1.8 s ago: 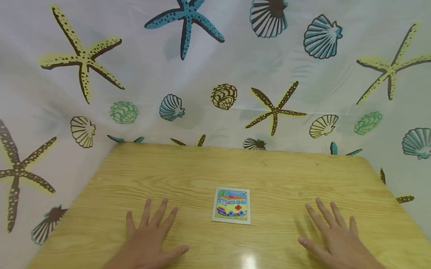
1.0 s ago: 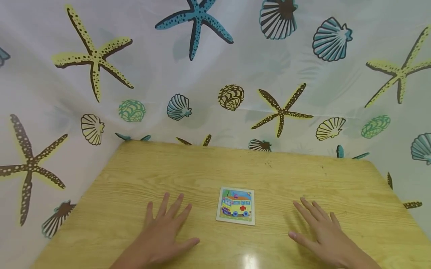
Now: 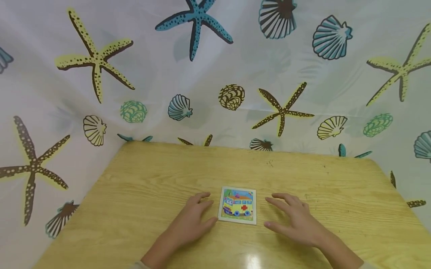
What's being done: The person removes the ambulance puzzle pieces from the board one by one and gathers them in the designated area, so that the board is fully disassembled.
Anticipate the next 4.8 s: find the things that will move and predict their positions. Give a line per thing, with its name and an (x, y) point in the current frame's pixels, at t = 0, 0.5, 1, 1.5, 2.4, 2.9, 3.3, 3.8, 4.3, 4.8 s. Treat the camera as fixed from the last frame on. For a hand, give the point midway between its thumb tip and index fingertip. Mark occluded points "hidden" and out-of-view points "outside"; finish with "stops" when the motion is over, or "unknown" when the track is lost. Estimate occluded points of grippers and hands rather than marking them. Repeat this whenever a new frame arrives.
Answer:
green corner puzzle piece: (229, 195) (229, 195) (229, 195) (229, 195) (229, 194) (229, 193) (231, 193) (238, 191) (254, 191) (262, 195)
left hand: (205, 202) (211, 197) (212, 195) (212, 196) (215, 199) stops
right hand: (249, 201) (236, 200) (225, 198) (219, 191) (214, 190) (214, 189) (218, 185) (224, 183) (240, 185) (248, 187)

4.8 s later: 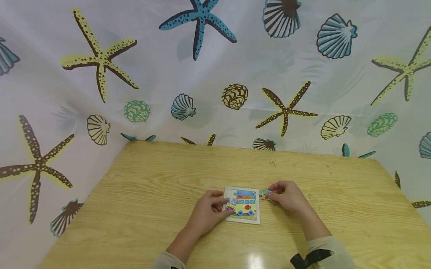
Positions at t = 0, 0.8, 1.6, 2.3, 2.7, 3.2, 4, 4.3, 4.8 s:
blue puzzle piece with red siren: (242, 195) (242, 195) (242, 195) (243, 195) (242, 194) (241, 194) (247, 191) (253, 192) (265, 191)
right hand: (251, 186) (252, 182) (227, 186) (224, 191) (224, 190) (225, 183) (234, 182) (240, 183) (251, 182)

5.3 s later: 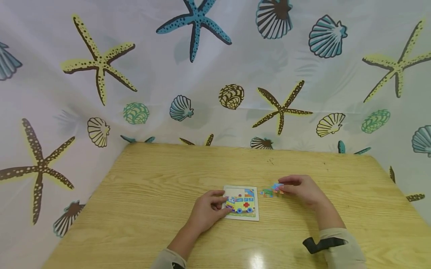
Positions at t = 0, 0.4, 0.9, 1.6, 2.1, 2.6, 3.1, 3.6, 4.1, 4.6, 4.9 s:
blue and orange corner puzzle piece: (250, 193) (250, 193) (250, 193) (250, 193) (250, 193) (250, 194) (251, 191) (255, 187) (266, 188) (281, 189) (291, 189)
right hand: (261, 179) (264, 181) (266, 180) (243, 180) (231, 186) (230, 188) (229, 185) (235, 181) (247, 181) (261, 183) (269, 182)

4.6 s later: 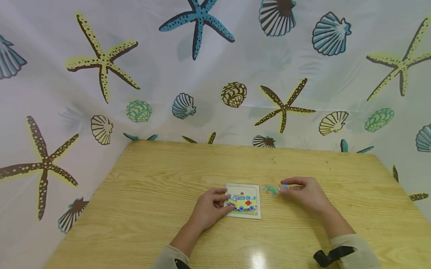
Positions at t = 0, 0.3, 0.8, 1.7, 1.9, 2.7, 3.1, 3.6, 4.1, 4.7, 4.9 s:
blue and orange corner puzzle piece: (283, 188) (293, 187) (303, 191) hidden hidden (305, 193) stops
right hand: (263, 181) (271, 181) (281, 181) (278, 179) (271, 177) (245, 181) (232, 184) (222, 190) (221, 189) (221, 187) (223, 186)

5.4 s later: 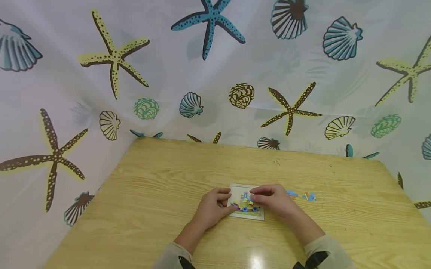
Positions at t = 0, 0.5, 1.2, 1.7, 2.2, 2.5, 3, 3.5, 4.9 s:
ambulance windshield puzzle piece: (246, 199) (262, 199) (271, 202) stops
yellow puzzle piece with blue window: (246, 199) (246, 199) (246, 199) (246, 199) (246, 199) (246, 199) (246, 199) (248, 199) (262, 197)
right hand: (236, 189) (249, 190) (256, 192) (258, 191) (247, 186) (241, 186) (233, 188) (233, 185) (249, 187)

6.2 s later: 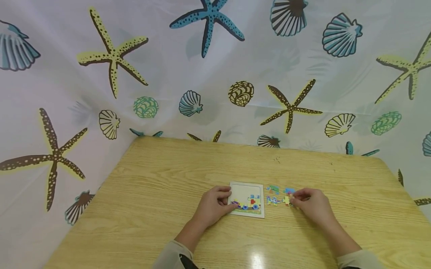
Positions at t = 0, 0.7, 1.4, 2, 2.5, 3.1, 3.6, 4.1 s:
puzzle piece with red cross: (255, 200) (255, 200) (255, 200) (255, 200) (256, 198) (271, 201) (290, 204) (305, 205)
right hand: (273, 193) (254, 187) (241, 190) (239, 191) (242, 187) (256, 188) (272, 191) (286, 191)

